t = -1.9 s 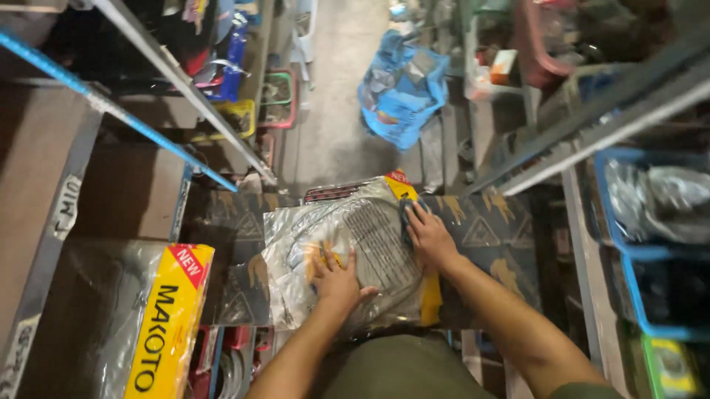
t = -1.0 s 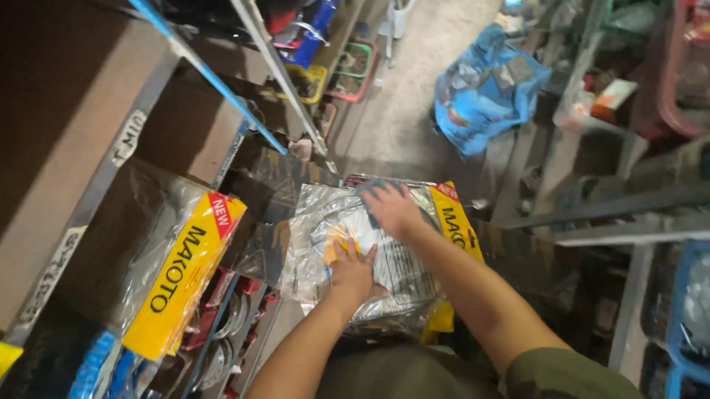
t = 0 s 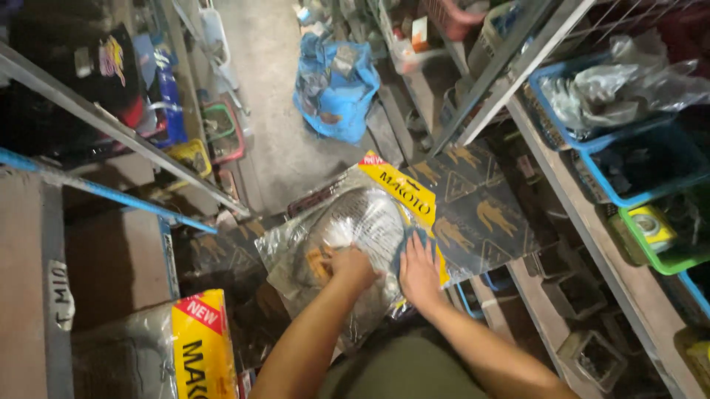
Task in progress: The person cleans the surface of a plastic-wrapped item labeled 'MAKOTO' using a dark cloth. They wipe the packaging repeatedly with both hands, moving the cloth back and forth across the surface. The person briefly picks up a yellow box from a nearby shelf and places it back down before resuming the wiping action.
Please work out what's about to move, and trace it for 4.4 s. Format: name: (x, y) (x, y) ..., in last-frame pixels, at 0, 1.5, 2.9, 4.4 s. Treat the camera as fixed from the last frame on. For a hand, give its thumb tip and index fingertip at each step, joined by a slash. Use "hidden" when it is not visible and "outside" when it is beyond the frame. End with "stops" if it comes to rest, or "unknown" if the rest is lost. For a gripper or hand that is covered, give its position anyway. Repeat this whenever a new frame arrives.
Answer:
dark blue cloth: (414, 241) (338, 190) (424, 217) (420, 202)
left hand: (388, 273)/(351, 243) (380, 264)/(350, 236) (385, 265)/(365, 253) (372, 254)/(362, 244)
right hand: (402, 256)/(409, 241) (344, 208)/(332, 201) (415, 233)/(413, 221) (416, 206)/(413, 198)

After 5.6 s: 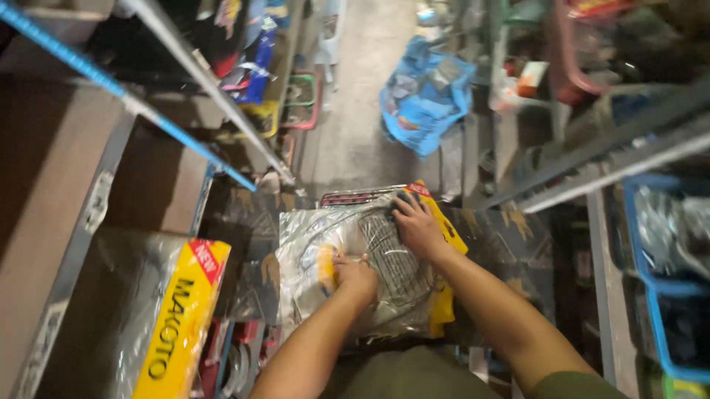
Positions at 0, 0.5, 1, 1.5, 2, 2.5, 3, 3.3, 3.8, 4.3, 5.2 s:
dark blue cloth: (404, 204) (377, 207) (429, 235) (430, 292) (419, 239) (376, 205) (407, 222) (430, 250) (424, 294) (425, 257) (398, 215)
left hand: (373, 262)/(353, 256) (374, 259)/(362, 254) (372, 283)/(364, 272) (382, 300)/(367, 279) (370, 292)/(355, 269) (366, 267)/(356, 257) (357, 275)/(351, 266) (370, 277)/(366, 277) (374, 291)/(368, 276) (363, 283)/(359, 277) (358, 276)/(353, 269)
right hand: (397, 223)/(394, 214) (380, 222)/(373, 215) (419, 244)/(418, 233) (411, 301)/(423, 287) (408, 254)/(413, 236) (378, 225)/(367, 212) (405, 239)/(395, 220) (425, 265)/(421, 247) (414, 312)/(414, 296) (419, 274)/(418, 254) (398, 233)/(388, 220)

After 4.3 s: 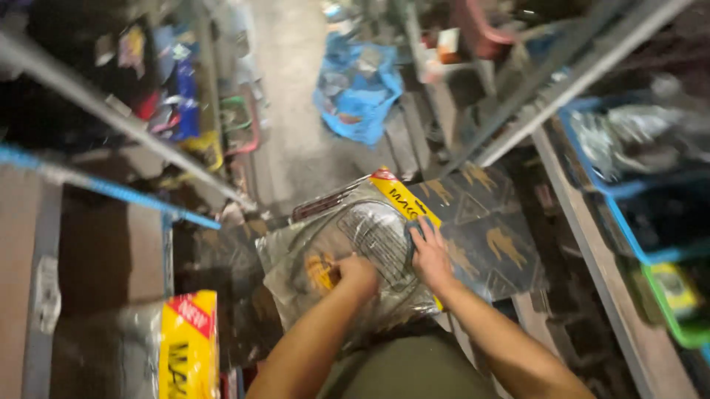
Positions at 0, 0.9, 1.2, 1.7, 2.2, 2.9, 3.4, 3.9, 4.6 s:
dark blue cloth: (418, 232) (380, 200) (397, 211) (436, 254) (424, 238) (386, 193) (388, 211) (415, 241) (416, 230)
left hand: (369, 275)/(363, 272) (360, 272)/(352, 268) (366, 276)/(362, 275) (385, 284)/(375, 276) (377, 281)/(369, 278) (376, 268)/(367, 260) (375, 273)/(372, 275) stops
right hand: (418, 249)/(411, 231) (386, 217)/(372, 208) (401, 227)/(388, 213) (437, 265)/(429, 252) (424, 255)/(417, 234) (392, 211)/(377, 203) (390, 226)/(387, 208) (409, 253)/(422, 235) (408, 246)/(414, 227)

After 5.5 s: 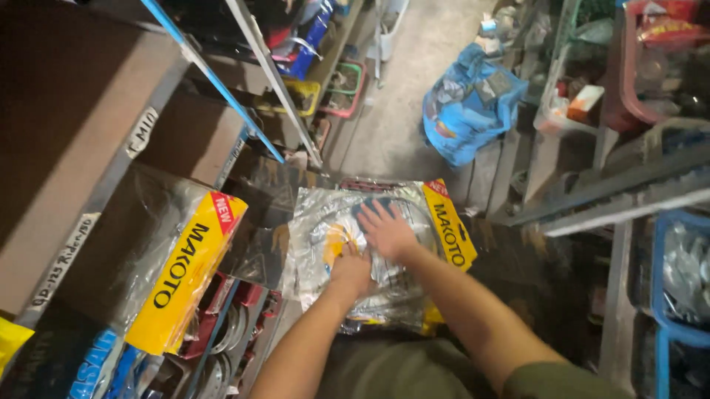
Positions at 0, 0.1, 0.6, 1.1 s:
dark blue cloth: (375, 211) (385, 206) (441, 247) (395, 287)
left hand: (378, 287)/(365, 250) (373, 284)/(362, 248) (370, 282)/(365, 250) (375, 271)/(373, 259)
right hand: (369, 239)/(362, 217) (376, 230)/(373, 206) (426, 254)/(448, 241) (370, 310)/(383, 286)

